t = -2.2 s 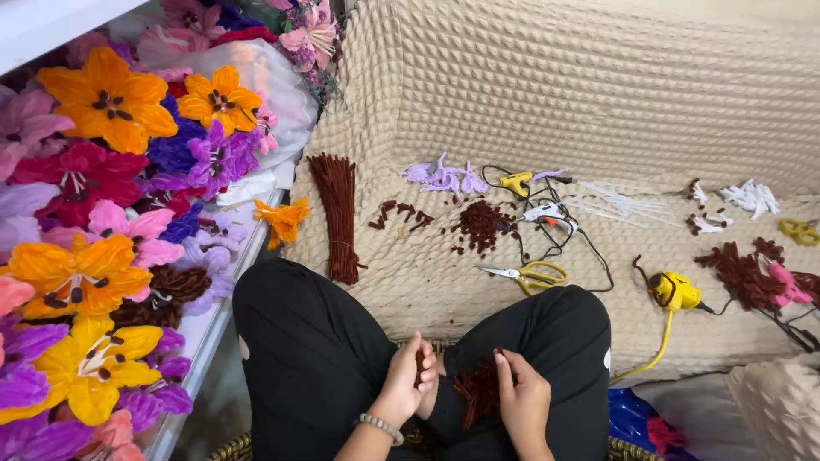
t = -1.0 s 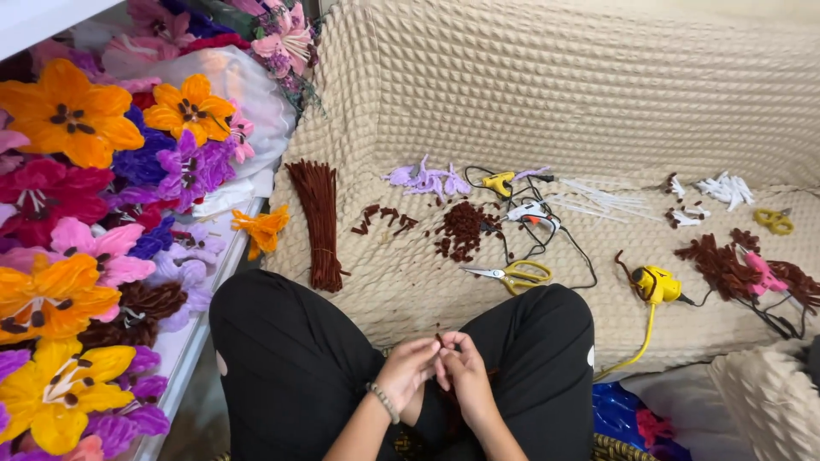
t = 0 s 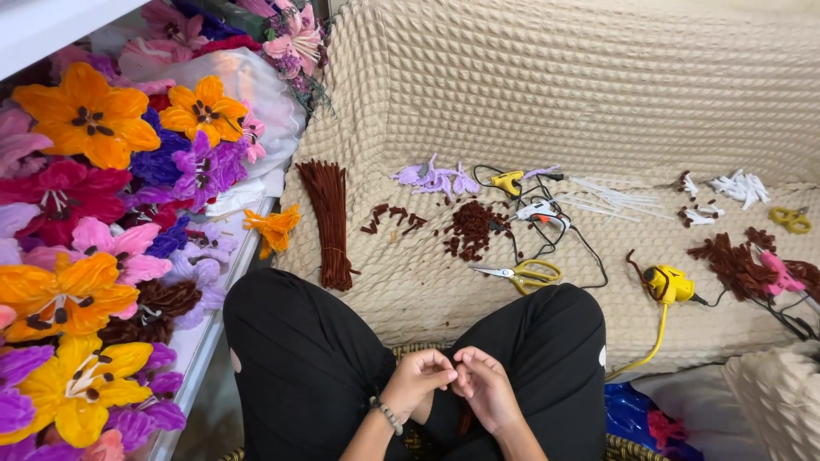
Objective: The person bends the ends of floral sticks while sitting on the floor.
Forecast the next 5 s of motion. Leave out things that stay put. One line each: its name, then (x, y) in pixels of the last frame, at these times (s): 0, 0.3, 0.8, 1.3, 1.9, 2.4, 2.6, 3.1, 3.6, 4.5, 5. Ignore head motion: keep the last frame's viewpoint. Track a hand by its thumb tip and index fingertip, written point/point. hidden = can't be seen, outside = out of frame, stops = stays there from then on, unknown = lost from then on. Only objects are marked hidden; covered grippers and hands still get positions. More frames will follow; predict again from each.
left hand: (453, 375)/(452, 373) (445, 365)/(448, 356) (443, 361)/(449, 351) (442, 357)/(447, 352) (438, 352)/(440, 353) (443, 352)/(449, 348) (442, 354)/(443, 353) (438, 371)/(436, 373) (437, 354)/(442, 356) (444, 355)/(447, 350) (443, 370)/(442, 375)
right hand: (468, 356)/(457, 359) (461, 359)/(448, 357) (457, 362)/(449, 358) (450, 364)/(446, 362) (446, 366)/(439, 367) (454, 357)/(445, 368) (454, 357)/(446, 368) (447, 367)/(449, 375) (447, 363)/(445, 371) (457, 352)/(451, 363) (451, 364)/(451, 372)

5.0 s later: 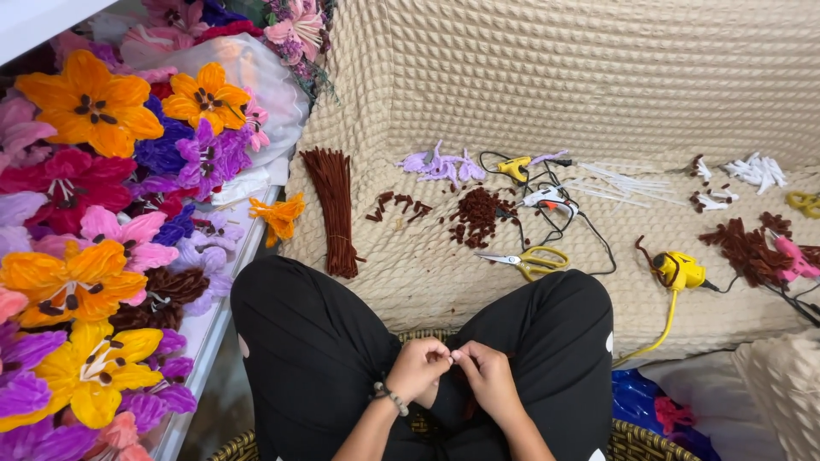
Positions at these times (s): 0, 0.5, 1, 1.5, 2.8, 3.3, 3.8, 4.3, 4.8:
left hand: (448, 362)/(447, 366) (442, 364)/(441, 368) (443, 357)/(447, 359) (440, 360)/(442, 363) (442, 346)/(447, 347) (443, 346)/(448, 347) (437, 368)/(438, 372) (444, 360)/(445, 363) (446, 354)/(450, 354)
right hand: (457, 356)/(457, 364) (446, 371)/(441, 360) (448, 365)/(446, 358) (445, 366)/(447, 360) (455, 354)/(455, 348) (447, 358)/(449, 354) (446, 379)/(441, 363) (451, 368)/(451, 363) (452, 359)/(452, 357)

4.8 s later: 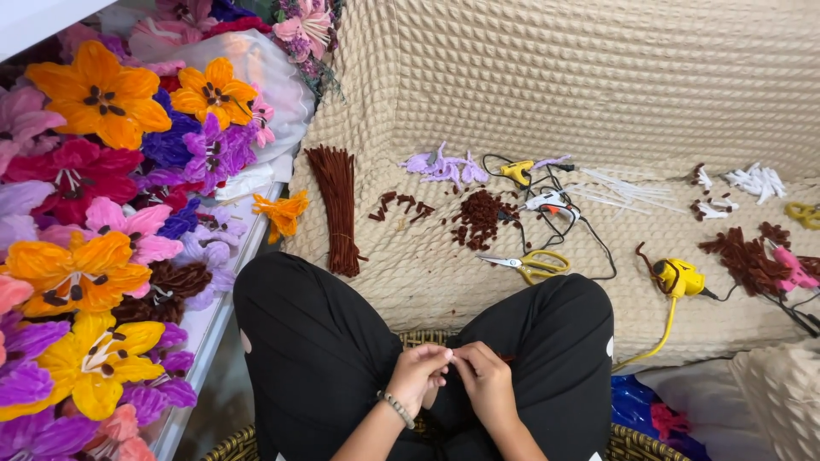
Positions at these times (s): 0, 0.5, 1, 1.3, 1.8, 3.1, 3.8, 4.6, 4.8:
short brown pipe cleaner piece: hidden hidden hidden hidden hidden (467, 368) (461, 355) (463, 351) (465, 359)
left hand: (447, 354)/(450, 354) (449, 361)/(454, 353) (456, 368)/(462, 364) (445, 359)/(462, 356) (460, 362)/(462, 365) (464, 374)/(462, 370) (463, 365)/(464, 357) (462, 357)/(456, 362) (461, 365)/(462, 369)
right hand: (453, 360)/(454, 357) (502, 339)/(498, 337) (501, 340)/(493, 340) (493, 342)/(487, 342) (492, 343)/(486, 344) (470, 358)/(462, 370) (476, 352)/(465, 351) (471, 356)/(463, 354) (470, 358)/(463, 357)

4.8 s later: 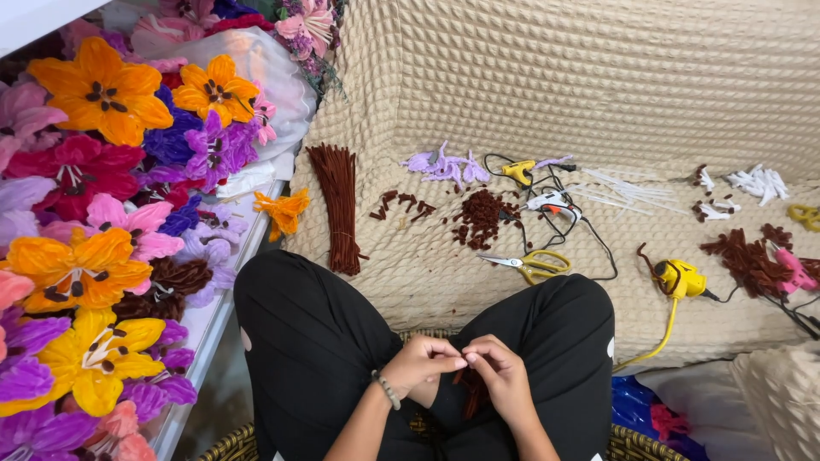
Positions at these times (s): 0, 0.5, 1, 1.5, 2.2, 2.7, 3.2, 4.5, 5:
left hand: (460, 363)/(461, 367) (452, 367)/(451, 372) (448, 344)/(451, 343) (449, 345)/(452, 349) (456, 349)/(461, 344) (431, 329)/(435, 328) (453, 346)/(458, 351) (467, 366)/(464, 357) (468, 364)/(464, 368)
right hand: (470, 357)/(463, 356) (459, 365)/(454, 366) (457, 359)/(455, 350) (456, 356)/(458, 348) (462, 352)/(464, 351) (456, 392)/(450, 369) (481, 349)/(476, 345) (482, 348)/(479, 356) (479, 351)/(476, 356)

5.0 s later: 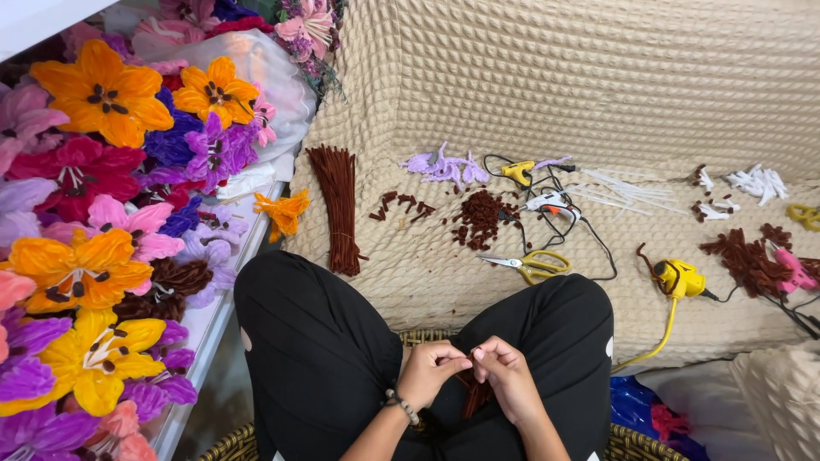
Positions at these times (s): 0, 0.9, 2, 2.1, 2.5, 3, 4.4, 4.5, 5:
short brown pipe cleaner piece: (470, 357) (463, 369) (459, 350) (460, 351) (456, 361) (457, 346) hidden hidden hidden
left hand: (468, 364)/(464, 368) (461, 375)/(459, 380) (453, 348)/(457, 352) (455, 351)/(458, 356) (451, 365)/(453, 366) (452, 349)/(456, 353) (436, 347)/(439, 346) (432, 347)/(440, 337) (455, 352)/(465, 364)
right hand: (479, 351)/(477, 357) (467, 365)/(462, 367) (464, 357)/(463, 354) (465, 357)/(463, 356) (462, 365)/(459, 363) (463, 358)/(461, 347) (455, 382)/(457, 377) (461, 368)/(461, 363) (467, 358)/(465, 358)

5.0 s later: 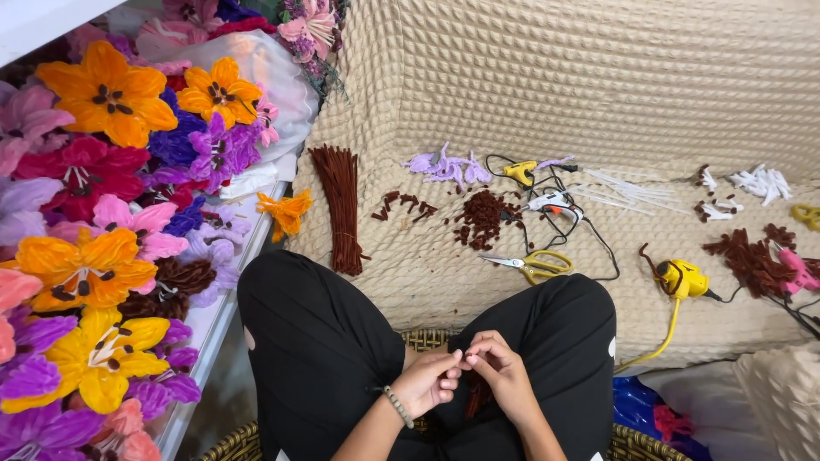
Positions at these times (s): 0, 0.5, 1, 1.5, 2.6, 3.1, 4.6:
short brown pipe cleaner piece: (464, 357) (469, 352) (475, 369) (470, 355) (464, 376) (454, 353) hidden
left hand: (457, 351)/(466, 364) (463, 358)/(464, 353) (477, 381)/(470, 377) (466, 361)/(468, 359) (458, 378)/(460, 382) (449, 354)/(453, 358) (450, 352)/(449, 350)
right hand: (469, 358)/(466, 358) (479, 352)/(471, 352) (474, 362)/(470, 362) (480, 354)/(474, 351) (467, 376)/(466, 379) (461, 368)/(457, 357) (500, 345)/(497, 339)

